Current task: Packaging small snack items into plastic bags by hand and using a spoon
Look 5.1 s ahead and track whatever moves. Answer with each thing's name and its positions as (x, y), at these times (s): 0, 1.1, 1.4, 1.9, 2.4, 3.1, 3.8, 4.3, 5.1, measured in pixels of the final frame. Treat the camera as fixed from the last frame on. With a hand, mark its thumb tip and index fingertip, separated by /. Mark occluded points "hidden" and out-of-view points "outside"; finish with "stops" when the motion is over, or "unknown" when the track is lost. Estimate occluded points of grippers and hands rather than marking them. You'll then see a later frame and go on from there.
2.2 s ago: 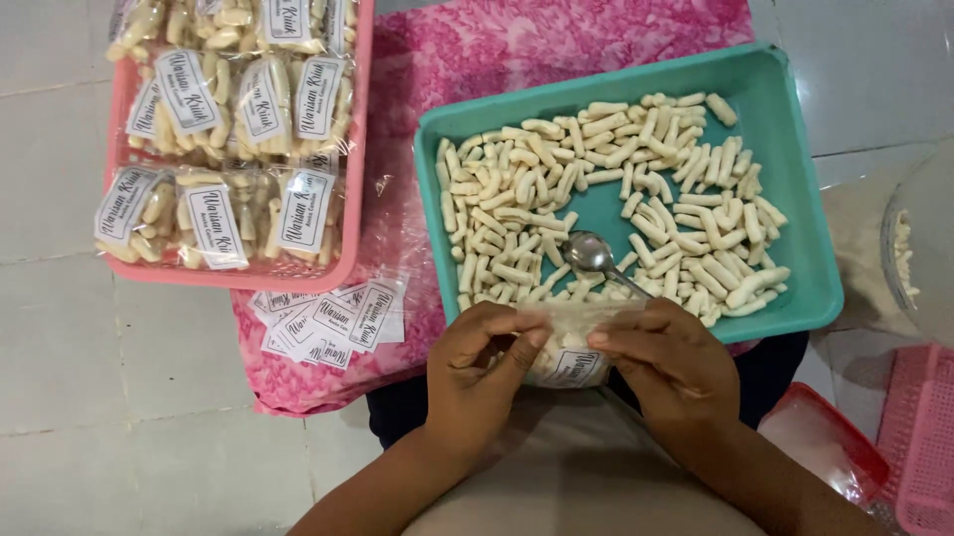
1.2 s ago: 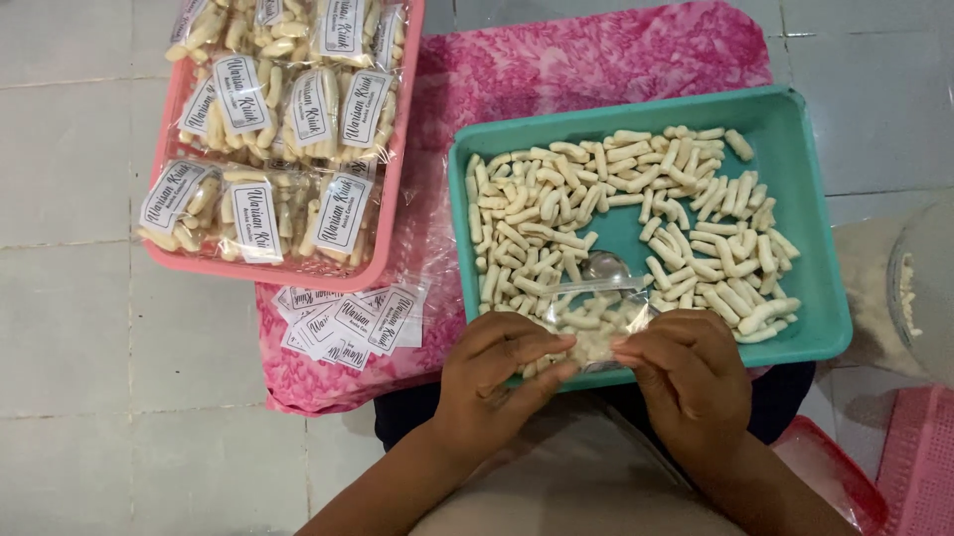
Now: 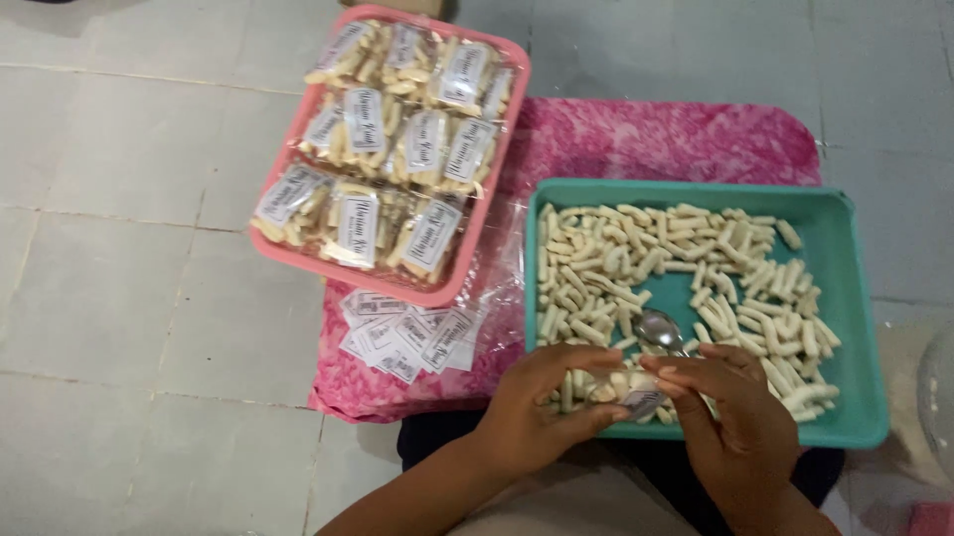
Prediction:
labeled clear packet of snack sticks: (617, 390) (405, 16) (402, 40) (372, 37) (388, 50) (393, 61) stops
left hand: (618, 421)/(616, 357) (310, 37)/outside (355, 45)/(354, 13) (369, 47)/(361, 8) (382, 63)/(373, 19) (382, 339)/(386, 316) (468, 328)/(465, 317) (467, 313)/(462, 305) (467, 314)/(461, 306)
right hand: (666, 384)/(672, 372) outside (408, 18)/outside (379, 34)/(371, 14) (396, 71)/(392, 20) (646, 279)/(626, 242) (648, 408)/(629, 366) (647, 409)/(623, 371) (618, 408)/(596, 374)

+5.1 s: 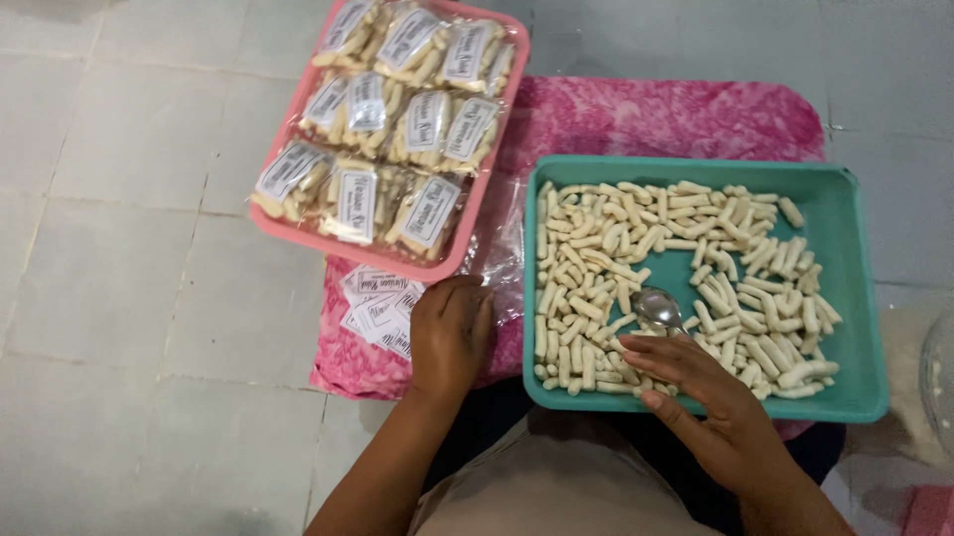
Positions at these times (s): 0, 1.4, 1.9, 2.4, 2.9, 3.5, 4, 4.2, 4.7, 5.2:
small clear unlabeled plastic bag: (499, 268) (567, 329) (559, 328) (589, 357) (599, 363) (581, 316) (588, 308) (589, 309) (582, 303) (597, 297)
left hand: (489, 300)/(483, 292) (594, 375)/(589, 357) (586, 368)/(573, 368) (581, 369)/(592, 350) (605, 383)/(610, 359) (586, 357)/(580, 355) (593, 369)/(589, 361) (583, 364)/(577, 360) (590, 358)/(578, 362) (602, 360)/(594, 364)
right hand: (645, 395)/(622, 362) (626, 359)/(618, 353) (612, 368)/(606, 369) (630, 369)/(605, 328) (621, 361)/(624, 371) (611, 365)/(600, 364) (659, 346)/(614, 338) (617, 360)/(614, 360) (610, 370)/(606, 354) (649, 334)/(628, 349)

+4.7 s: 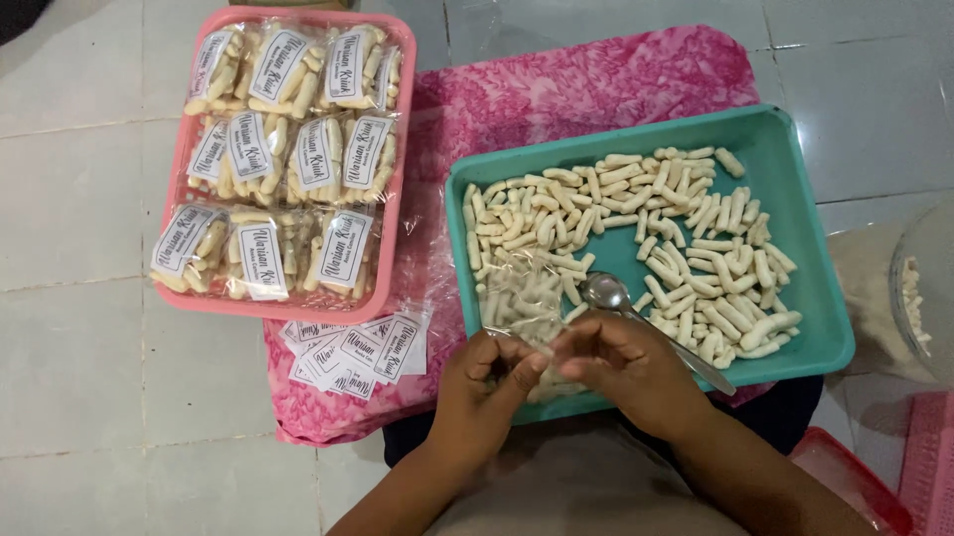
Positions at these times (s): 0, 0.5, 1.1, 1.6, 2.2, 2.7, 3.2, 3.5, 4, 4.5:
small clear unlabeled plastic bag: (526, 305) (538, 297) (538, 314) (515, 295) (527, 316) (517, 316) (501, 330) (503, 329) (493, 323) (533, 348)
left hand: (540, 364)/(530, 369) (555, 361)/(547, 368) (566, 369)/(559, 375) (506, 314)/(509, 337) (570, 352)/(555, 357) (518, 336)/(511, 337) (518, 341)/(517, 349) (524, 343)/(508, 343) (500, 333)/(485, 330) (535, 355)/(522, 342)
right hand: (566, 370)/(562, 352) (593, 331)/(578, 347) (588, 333)/(591, 352) (579, 360)/(567, 349) (568, 362)/(563, 352) (596, 343)/(602, 306) (589, 352)/(583, 327) (591, 348)/(597, 321) (629, 328)/(626, 315) (572, 382)/(544, 332)

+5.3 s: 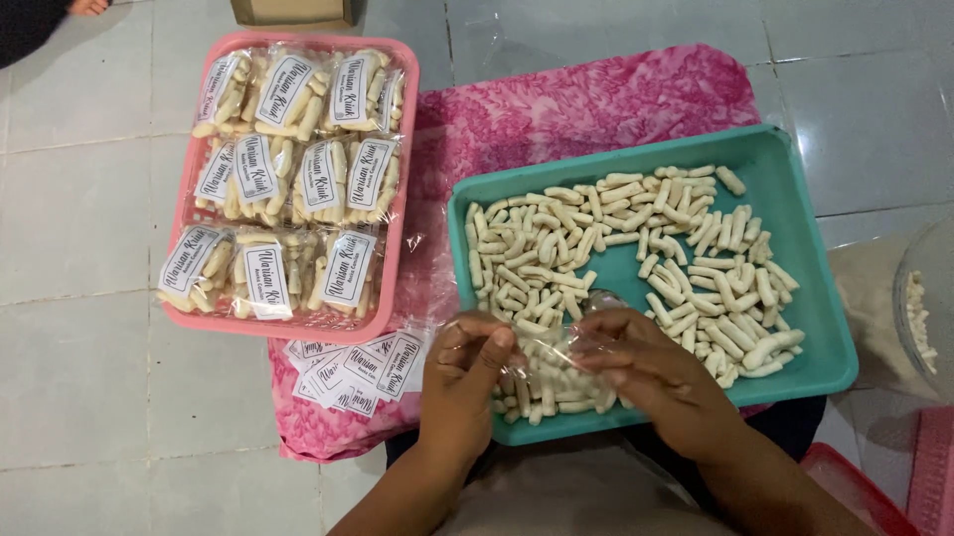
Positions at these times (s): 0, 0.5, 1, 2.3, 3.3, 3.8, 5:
small clear unlabeled plastic bag: (540, 354) (511, 331) (508, 345) (437, 354) (487, 330) (513, 305) (523, 306)
metal spoon: (626, 322) (626, 322) (626, 322) (661, 318) (653, 321) (726, 296) (575, 368)
left hand: (506, 337)/(504, 338) (498, 372)/(492, 269) (470, 328)/(465, 264) (358, 325)/(385, 311) (403, 295)/(436, 272) (427, 271)/(454, 253) (466, 259)/(486, 243)
right hand: (602, 382)/(575, 373) (570, 391)/(548, 323) (561, 400)/(524, 353) (715, 335)/(736, 290) (728, 292)/(717, 280) (834, 273)/(833, 251) (676, 480)/(656, 450)

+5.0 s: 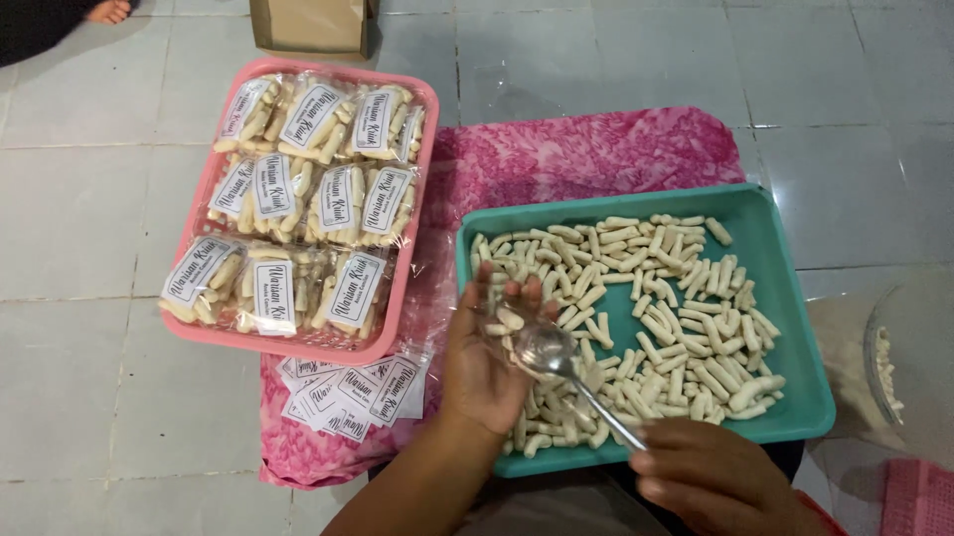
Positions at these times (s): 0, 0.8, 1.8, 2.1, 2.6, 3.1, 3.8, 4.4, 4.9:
small clear unlabeled plastic bag: (519, 331) (516, 343) (513, 316) (531, 315) (539, 321) (534, 325) (515, 318) (521, 310) (540, 305)
metal spoon: (581, 387) (651, 338) (727, 326) (640, 339) (608, 365) (597, 357) (613, 357) (732, 348) (657, 332)
left hand: (466, 282)/(486, 267) (435, 287)/(459, 271) (443, 273)/(459, 259) (461, 276)/(484, 262) (498, 279)/(519, 253) (495, 288)/(534, 273) (470, 288)/(485, 257) (475, 285)/(489, 257) (487, 283)/(506, 267)
right hand: (661, 509)/(643, 478) (715, 335)/(699, 330) (827, 320)/(842, 300) (729, 432)/(727, 408) (681, 459)/(688, 446) (668, 453)/(669, 435) (663, 346)/(651, 333) (821, 338)/(822, 320) (739, 425)/(741, 417)

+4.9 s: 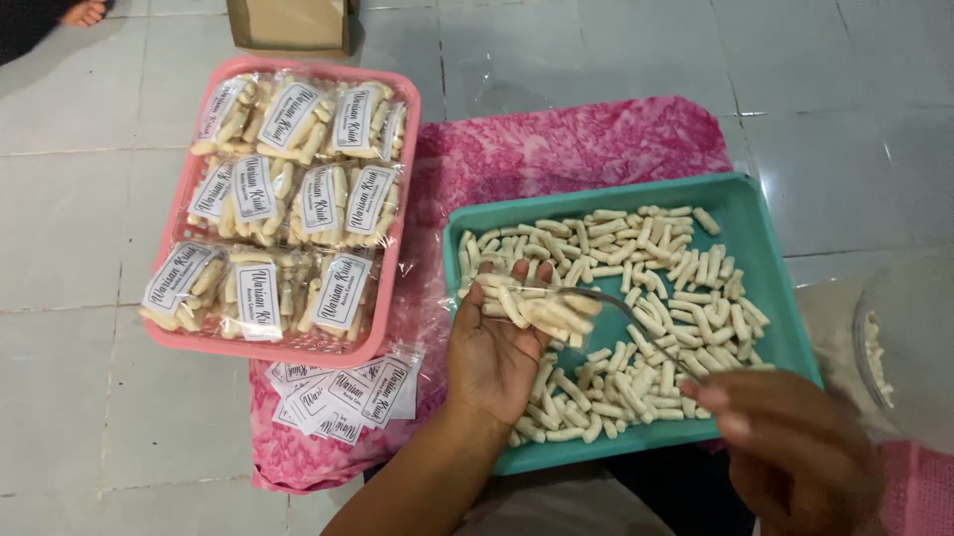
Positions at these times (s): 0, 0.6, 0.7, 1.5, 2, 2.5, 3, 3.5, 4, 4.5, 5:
small clear unlabeled plastic bag: (529, 307) (522, 312) (522, 311) (551, 342) (589, 326) (567, 324) (563, 335) (574, 332) (567, 346) (575, 369) (569, 381)
metal spoon: (644, 332) (712, 353) (664, 363) (619, 419) stops
left hand: (476, 286)/(495, 269) (472, 290)/(498, 268) (473, 290)/(514, 270) (505, 306)/(555, 299) (574, 372)/(570, 325) (560, 360)/(548, 295) (578, 369)/(578, 341) (568, 373)/(573, 325) (574, 375)/(586, 338) (572, 368)/(588, 343) (549, 344)/(574, 334)
right hand: (727, 424)/(729, 417) (835, 472)/(856, 451) (715, 450)/(704, 434) (601, 396)/(606, 379) (640, 296)/(618, 281) (618, 307)/(599, 304) (604, 323)/(582, 305) (617, 309)/(589, 296) (614, 320)/(581, 308) (595, 339)/(564, 323) (591, 338)/(575, 305)

